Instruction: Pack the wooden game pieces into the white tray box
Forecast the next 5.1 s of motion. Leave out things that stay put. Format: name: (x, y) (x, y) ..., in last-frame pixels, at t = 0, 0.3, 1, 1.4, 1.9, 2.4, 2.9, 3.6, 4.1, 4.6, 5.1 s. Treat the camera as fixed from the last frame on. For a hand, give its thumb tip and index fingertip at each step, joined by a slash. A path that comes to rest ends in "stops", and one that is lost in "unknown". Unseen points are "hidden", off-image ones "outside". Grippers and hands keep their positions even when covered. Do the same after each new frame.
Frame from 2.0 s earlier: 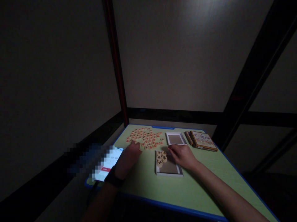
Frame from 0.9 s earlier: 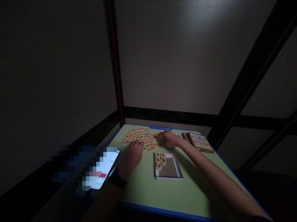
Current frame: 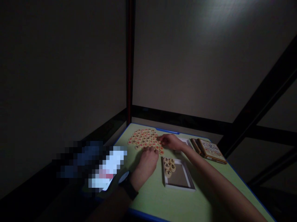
round wooden chess piece: (160, 140) (160, 138) hidden hidden hidden hidden (146, 133) (179, 147) (176, 153) (175, 154) (176, 175)
left hand: (153, 156)/(155, 154) (154, 157)/(155, 155) (156, 158)/(158, 156) (156, 158)/(158, 157) (157, 158)/(158, 156) (156, 158)/(158, 156) (155, 155)/(156, 153) (178, 146)/(177, 144) (177, 144)/(172, 151) (175, 144)/(170, 153) (167, 146)/(166, 154)
right hand: (164, 144)/(160, 143) (163, 139)/(158, 139) (153, 135)/(149, 136) (152, 137)/(149, 139) (147, 138)/(143, 138) (145, 140)/(142, 140) (148, 136)/(145, 131) (177, 149)/(179, 142) (176, 153)/(173, 151) (176, 156)/(172, 152) (176, 177)/(171, 176)

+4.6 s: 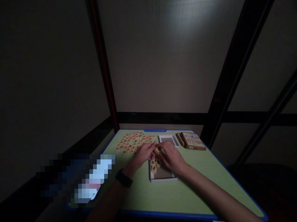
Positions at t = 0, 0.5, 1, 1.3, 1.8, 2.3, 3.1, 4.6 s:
round wooden chess piece: (157, 150) (160, 169) stops
left hand: (157, 141)/(156, 151) (152, 145)/(153, 152) (152, 147)/(153, 153) (152, 151)/(154, 153) (150, 153)/(155, 151) (150, 153)/(155, 152) (148, 149)/(150, 150) (149, 150)/(150, 150)
right hand: (159, 152)/(155, 149) (162, 172)/(158, 171) (165, 171)/(159, 169) (164, 169)/(157, 167) (162, 173)/(157, 170) (164, 172)/(157, 167) (164, 173)/(156, 166) (140, 135)/(139, 134)

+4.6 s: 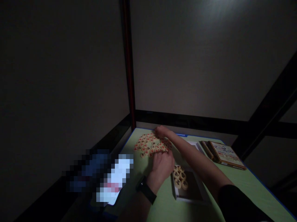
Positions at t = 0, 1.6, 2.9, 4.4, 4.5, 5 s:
round wooden chess piece: hidden (171, 138) (186, 158) (187, 159) (188, 159) (185, 162)
left hand: (170, 157)/(170, 156) (164, 141)/(168, 143) (185, 158)/(182, 153) (186, 162)/(184, 158) (186, 162)/(184, 158) (187, 161)/(184, 162)
right hand: (157, 136)/(156, 135) (167, 140)/(166, 137) (187, 161)/(183, 155) (188, 163)/(183, 156) (188, 162)/(184, 156) (188, 165)/(181, 159)

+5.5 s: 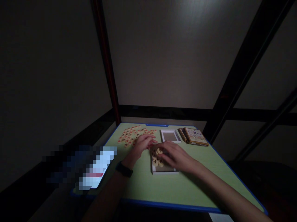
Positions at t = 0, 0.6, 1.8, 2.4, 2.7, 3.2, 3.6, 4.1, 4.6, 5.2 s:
round wooden chess piece: (159, 151) (157, 166) (157, 168) stops
left hand: (154, 139)/(155, 138) (152, 141)/(155, 139) (153, 141)/(155, 139) (153, 141)/(156, 139) (152, 141)/(156, 139) (152, 140)/(155, 139) (152, 141)/(154, 141) (150, 142)/(151, 143) (156, 146)/(153, 150) (156, 146)/(154, 150)
right hand: (159, 156)/(154, 149) (155, 172)/(152, 163) (156, 181)/(156, 169) (157, 178)/(157, 168) (158, 177)/(155, 168) (160, 175)/(158, 168) (161, 153)/(166, 157) (153, 129)/(154, 132) (140, 135)/(135, 137) (138, 138)/(137, 139)

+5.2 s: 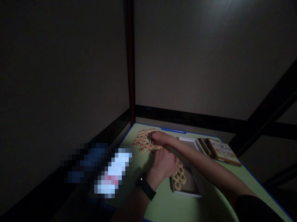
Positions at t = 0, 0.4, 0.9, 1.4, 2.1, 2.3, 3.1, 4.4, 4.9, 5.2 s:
round wooden chess piece: (152, 140) (159, 136) (189, 179) (190, 187) (183, 187) (183, 187) (183, 188) stops
left hand: (176, 156)/(171, 160) (175, 156)/(171, 160) (173, 158)/(169, 161) (172, 156)/(168, 159) (172, 156)/(167, 160) (172, 156)/(167, 159) (172, 157)/(167, 159) (146, 142)/(147, 141) (146, 143)/(148, 141) (152, 140)/(151, 139)
right hand: (153, 143)/(151, 143) (159, 137)/(158, 137) (192, 183)/(188, 180) (198, 188)/(192, 190) (189, 189)/(189, 188) (188, 190)/(189, 189) (189, 191)/(188, 189) (189, 176)/(186, 176) (190, 174)/(187, 174) (189, 170)/(186, 170)

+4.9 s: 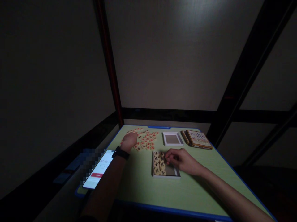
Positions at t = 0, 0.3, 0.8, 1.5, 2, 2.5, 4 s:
round wooden chess piece: hidden hidden (168, 150) (163, 171) (163, 171) stops
left hand: (133, 141)/(135, 140) (138, 137)/(138, 137) (168, 154)/(168, 150) (153, 148)/(154, 149) (153, 149)/(153, 151) (152, 149)/(152, 151) (155, 147)/(154, 150)
right hand: (167, 160)/(165, 161) (167, 157)/(165, 158) (167, 148)/(170, 147) (164, 171)/(165, 169) (163, 165)/(165, 169) (171, 152)/(171, 156) (143, 128)/(141, 127)

